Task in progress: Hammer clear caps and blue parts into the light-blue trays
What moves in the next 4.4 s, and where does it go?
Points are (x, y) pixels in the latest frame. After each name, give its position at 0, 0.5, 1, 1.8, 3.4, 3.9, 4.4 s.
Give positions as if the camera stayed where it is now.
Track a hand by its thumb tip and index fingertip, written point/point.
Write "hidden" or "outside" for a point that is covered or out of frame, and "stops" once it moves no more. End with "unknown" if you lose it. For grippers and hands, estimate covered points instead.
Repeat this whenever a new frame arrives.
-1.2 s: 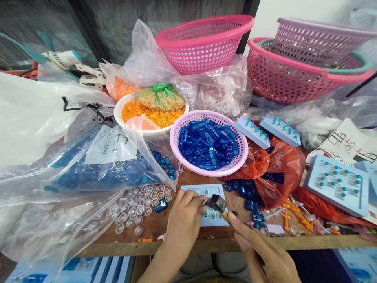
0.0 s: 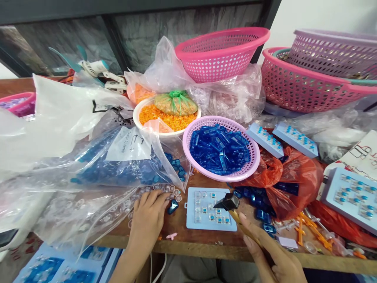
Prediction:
small hammer with wooden handle: (236, 216) (249, 211) (245, 212) (244, 212) (249, 223) (244, 223) (238, 224)
left hand: (164, 200)/(170, 196) (209, 199)/(214, 200) (215, 199)/(220, 196) (214, 201)/(220, 196) (212, 208)/(221, 200) (213, 207)/(218, 209) (212, 207)/(218, 208)
right hand: (249, 238)/(240, 218) (260, 234)/(253, 210) (255, 236)/(248, 213) (257, 238)/(247, 216) (260, 249)/(253, 226) unknown

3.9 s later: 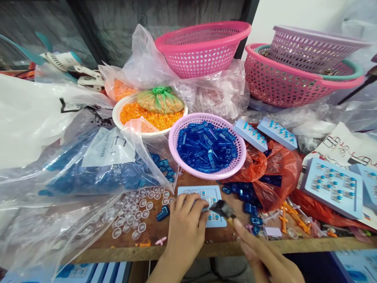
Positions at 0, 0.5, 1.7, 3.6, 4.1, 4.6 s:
left hand: (202, 208)/(208, 209) (201, 208)/(207, 208) (165, 205)/(172, 203) (203, 216)/(208, 217) (144, 215)/(148, 212) (140, 213)/(150, 199)

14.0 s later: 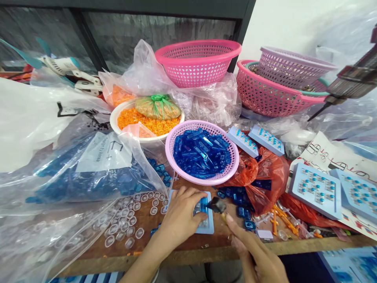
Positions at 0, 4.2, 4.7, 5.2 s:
blue L-shaped plastic part: (154, 232) (156, 237) (157, 223) (194, 198)
left hand: (203, 216)/(209, 197) (154, 233)/(160, 231) (156, 224)/(157, 220) (197, 201)/(197, 198)

